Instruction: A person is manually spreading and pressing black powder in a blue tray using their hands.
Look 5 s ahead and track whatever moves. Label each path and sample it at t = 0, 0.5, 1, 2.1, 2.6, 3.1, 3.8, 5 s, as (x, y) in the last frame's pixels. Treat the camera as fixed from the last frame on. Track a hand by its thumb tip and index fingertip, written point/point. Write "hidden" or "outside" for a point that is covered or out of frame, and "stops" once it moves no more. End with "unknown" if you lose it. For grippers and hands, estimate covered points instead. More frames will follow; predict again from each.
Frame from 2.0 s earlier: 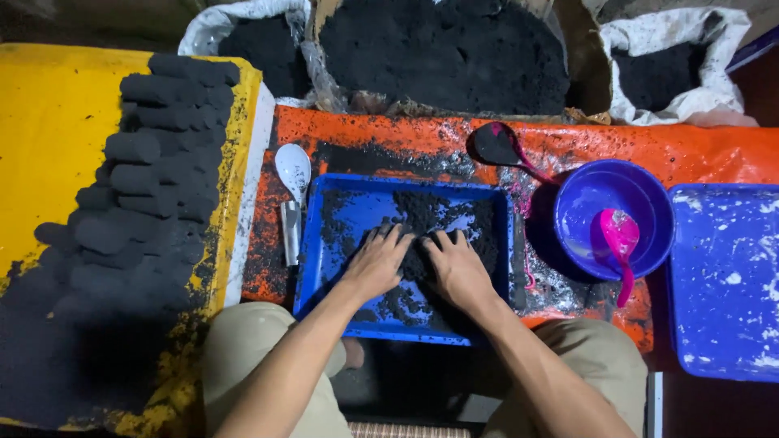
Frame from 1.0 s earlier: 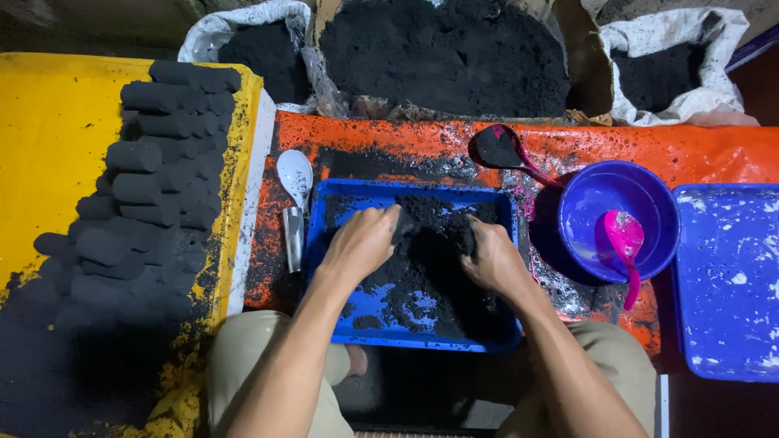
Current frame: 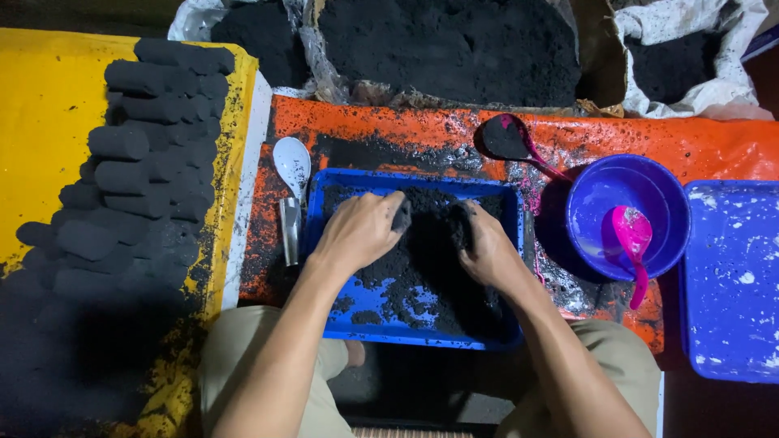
damp black powder mixture: (431, 248) (434, 248) (434, 247) (436, 249) (436, 246) (426, 247) (436, 264) (427, 263)
left hand: (386, 225)/(397, 202) (392, 226)/(408, 207) (398, 243)/(405, 198) (398, 234)/(407, 221) (393, 240)/(412, 212) (407, 220)/(381, 195) (459, 310)/(406, 222) (422, 257)/(415, 257)
right hand: (459, 244)/(451, 217) (465, 232)/(474, 241) (463, 227)/(464, 237) (464, 225)/(464, 233) (463, 250)/(461, 229) (444, 235)/(458, 198) (450, 330)/(489, 236) (428, 275)/(435, 264)

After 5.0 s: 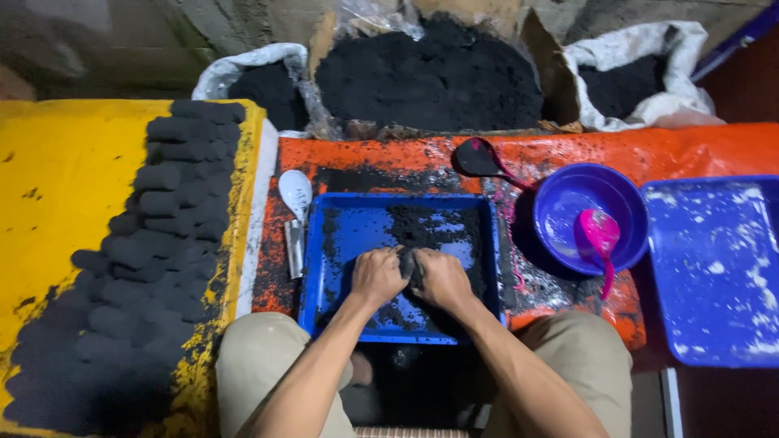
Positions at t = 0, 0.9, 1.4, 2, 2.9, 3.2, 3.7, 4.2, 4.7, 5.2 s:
damp black powder mixture: (411, 268) (422, 255) (423, 256) (415, 252) (411, 247) (412, 247) (421, 250) (423, 253) (417, 255) (416, 254)
left hand: (406, 262)/(400, 263) (403, 265)/(400, 228) (374, 265)/(385, 240) (411, 244)/(414, 242) (414, 235)/(416, 234) (393, 233)/(396, 231) (381, 234)/(384, 211) (373, 254)/(386, 230) (375, 254)/(382, 222) (377, 231)/(379, 213)
right hand: (414, 278)/(419, 268) (440, 252)/(444, 225) (443, 248)/(440, 220) (424, 266)/(416, 256) (414, 271)/(411, 268) (425, 258)/(425, 255) (456, 234)/(446, 218) (452, 233)/(446, 224) (446, 242)/(441, 222) (438, 233)/(438, 224)

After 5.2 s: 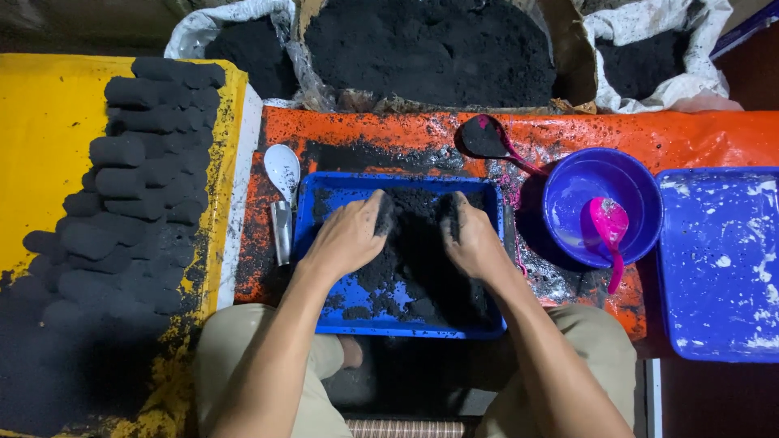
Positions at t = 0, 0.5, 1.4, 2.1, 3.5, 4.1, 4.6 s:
damp black powder mixture: (419, 246) (414, 247) (396, 247) (403, 252) (406, 264) (413, 258) (420, 266)
left hand: (377, 219)/(378, 198) (369, 230)/(373, 204) (353, 222)/(355, 199) (355, 236)/(360, 219) (385, 320)/(376, 243) (381, 286)/(399, 261) (359, 266)/(350, 237)
right hand: (443, 223)/(444, 213) (447, 233)/(444, 221) (395, 270)/(400, 208) (433, 234)/(432, 221) (436, 320)/(436, 236) (438, 284)/(426, 264) (487, 240)/(478, 236)

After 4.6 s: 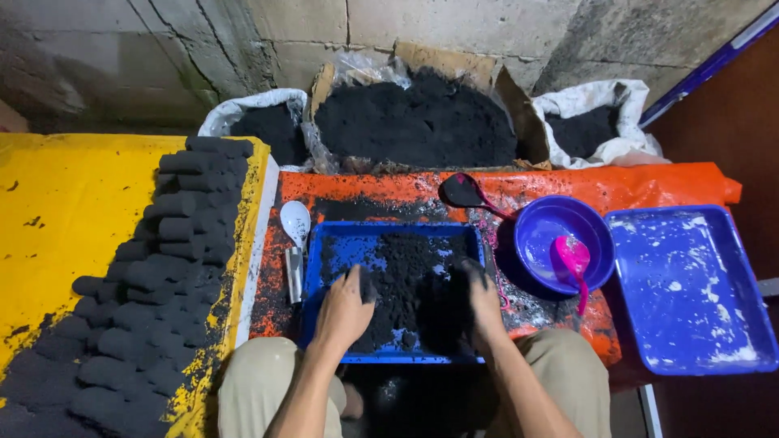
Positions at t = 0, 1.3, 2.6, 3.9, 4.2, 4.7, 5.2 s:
damp black powder mixture: (414, 290) (408, 273) (405, 278) (397, 273) (399, 284) (406, 287) (408, 281)
left hand: (365, 288)/(356, 267) (378, 277)/(385, 248) (375, 272)/(383, 255) (362, 332)/(382, 255) (400, 323)/(393, 257) (376, 332)/(372, 277) (395, 281)/(353, 244)
right hand: (466, 266)/(460, 265) (423, 250)/(424, 245) (422, 259)/(420, 235) (400, 310)/(408, 243) (401, 323)/(404, 256) (417, 326)/(450, 271) (425, 282)/(457, 252)

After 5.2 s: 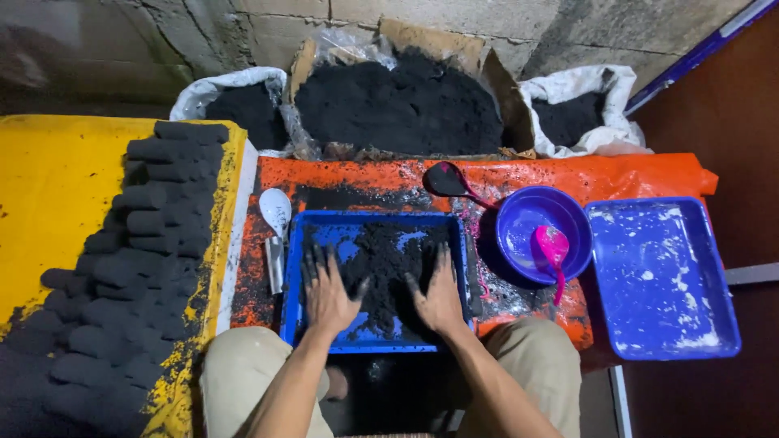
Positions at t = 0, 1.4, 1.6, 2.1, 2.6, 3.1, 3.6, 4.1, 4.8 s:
damp black powder mixture: (387, 275) (377, 285) (379, 287) (404, 275) (408, 269) (423, 263) (423, 262) (420, 267) (407, 269)
left hand: (374, 276)/(332, 239) (373, 269)/(365, 254) (367, 265)/(367, 252) (400, 318)/(396, 264) (401, 297)/(394, 286) (409, 266)/(366, 223) (419, 279)/(396, 226) (404, 280)/(399, 247) (365, 274)/(369, 268)
right hand: (405, 276)/(437, 245) (372, 322)/(376, 263) (381, 309)/(376, 271) (416, 263)/(422, 238) (411, 243)/(416, 228) (435, 245)/(435, 227) (432, 250)/(426, 229) stops

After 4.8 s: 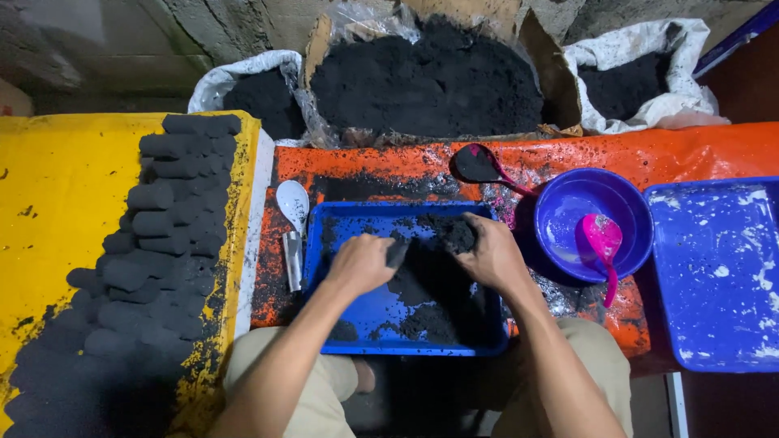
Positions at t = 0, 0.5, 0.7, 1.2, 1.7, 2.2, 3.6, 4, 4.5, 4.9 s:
left hand: (387, 272)/(392, 264) (366, 261)/(381, 233) (375, 258)/(389, 225) (371, 261)/(387, 221) (365, 261)/(381, 233) (373, 254)/(380, 224) (372, 255)/(385, 235) (376, 254)/(382, 244) (380, 234)/(384, 228) (374, 259)/(383, 248)
right hand: (466, 252)/(458, 226) (455, 256)/(449, 221) (454, 253)/(443, 216) (450, 247)/(443, 215) (446, 252)/(442, 228) (442, 251)/(440, 232) (452, 248)/(447, 236) (451, 255)/(445, 231) (442, 236)/(441, 225) (457, 258)/(450, 238)

